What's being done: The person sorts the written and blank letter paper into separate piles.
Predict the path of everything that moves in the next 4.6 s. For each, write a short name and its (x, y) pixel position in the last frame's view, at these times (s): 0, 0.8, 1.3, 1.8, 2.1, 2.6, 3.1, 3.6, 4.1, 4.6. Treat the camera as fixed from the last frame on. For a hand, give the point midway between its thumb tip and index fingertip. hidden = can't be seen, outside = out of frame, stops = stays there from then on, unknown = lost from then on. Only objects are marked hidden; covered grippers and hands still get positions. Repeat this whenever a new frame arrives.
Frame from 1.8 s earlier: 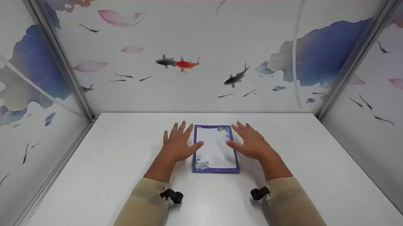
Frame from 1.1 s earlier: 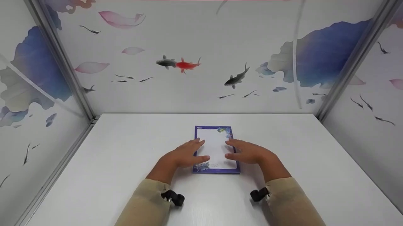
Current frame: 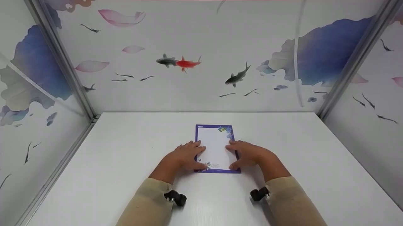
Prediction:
blue-bordered letter paper: (216, 148) (216, 147) (217, 147) (218, 145) (217, 142) (219, 140) (236, 136) (266, 141) (272, 151) (272, 153)
left hand: (210, 157) (210, 154) (210, 150) (200, 138) (200, 139) (201, 137) (216, 137) (246, 143) (253, 150) (255, 153)
right hand: (230, 156) (230, 154) (229, 151) (238, 138) (238, 137) (241, 134) (259, 133) (287, 138) (293, 144) (295, 146)

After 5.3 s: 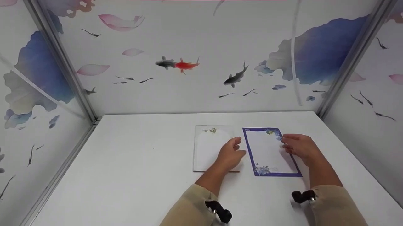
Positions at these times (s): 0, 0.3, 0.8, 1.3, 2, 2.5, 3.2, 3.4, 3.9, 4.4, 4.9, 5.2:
left hand: (246, 143) (230, 136) (201, 132) (197, 136) (206, 146) (209, 154) (207, 152) stops
right hand: (284, 137) (270, 135) (248, 131) (241, 135) (230, 146) (228, 154) stops

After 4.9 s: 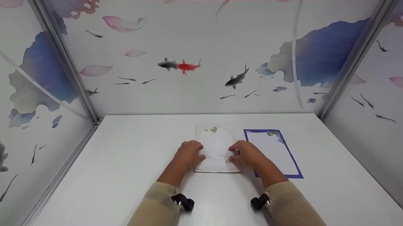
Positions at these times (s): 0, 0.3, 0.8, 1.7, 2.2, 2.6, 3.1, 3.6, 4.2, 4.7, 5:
blank white floral letter paper: (217, 147) (217, 147) (217, 147) (222, 140) (241, 139) (263, 143) (273, 152) stops
left hand: (207, 152) (207, 152) (201, 142) (205, 141) (221, 141) (242, 144) (254, 151) (256, 153) (244, 144) (216, 135) (197, 134)
right hand: (231, 155) (231, 155) (238, 145) (245, 140) (263, 139) (284, 142) (295, 149) (296, 150) (279, 140) (257, 136) (243, 133)

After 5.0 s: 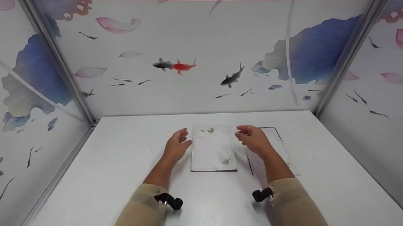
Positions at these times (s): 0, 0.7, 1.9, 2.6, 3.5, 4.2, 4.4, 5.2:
written white floral letter paper: (213, 148) (213, 148) (213, 148) (213, 148) (213, 143) (202, 138) (196, 138) (165, 147)
left hand: (193, 134) (194, 141) (202, 155) (203, 156) (196, 141) (186, 138) (180, 139) (148, 147)
right hand: (239, 132) (234, 139) (228, 157) (229, 158) (236, 138) (226, 137) (218, 138) (190, 144)

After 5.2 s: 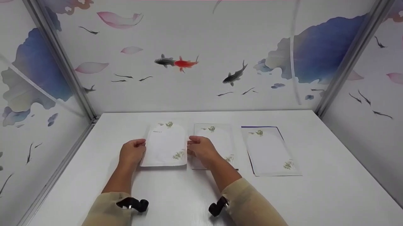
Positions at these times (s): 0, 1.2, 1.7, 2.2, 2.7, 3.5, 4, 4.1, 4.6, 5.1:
left hand: (149, 144) (161, 137) (184, 133) (196, 134) (204, 144) (208, 153) (206, 152) (206, 152) (203, 145) (199, 138)
right hand: (191, 142) (201, 136) (226, 133) (241, 134) (232, 143) (229, 155) (231, 153) (231, 153) (233, 144) (238, 138)

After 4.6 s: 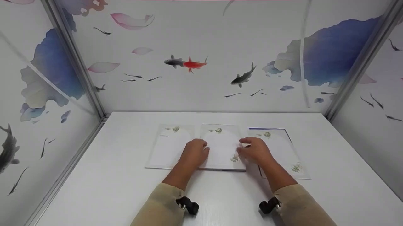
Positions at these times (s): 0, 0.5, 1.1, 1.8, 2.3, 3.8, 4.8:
blank white floral letter paper: (222, 146) (222, 143) (223, 151) (236, 145) (264, 148) (278, 154) (278, 154)
left hand: (211, 146) (206, 139) (207, 146) (218, 140) (245, 145) (239, 138) (204, 137)
right hand: (241, 145) (245, 139) (245, 148) (258, 141) (285, 145) (277, 140) (244, 139)

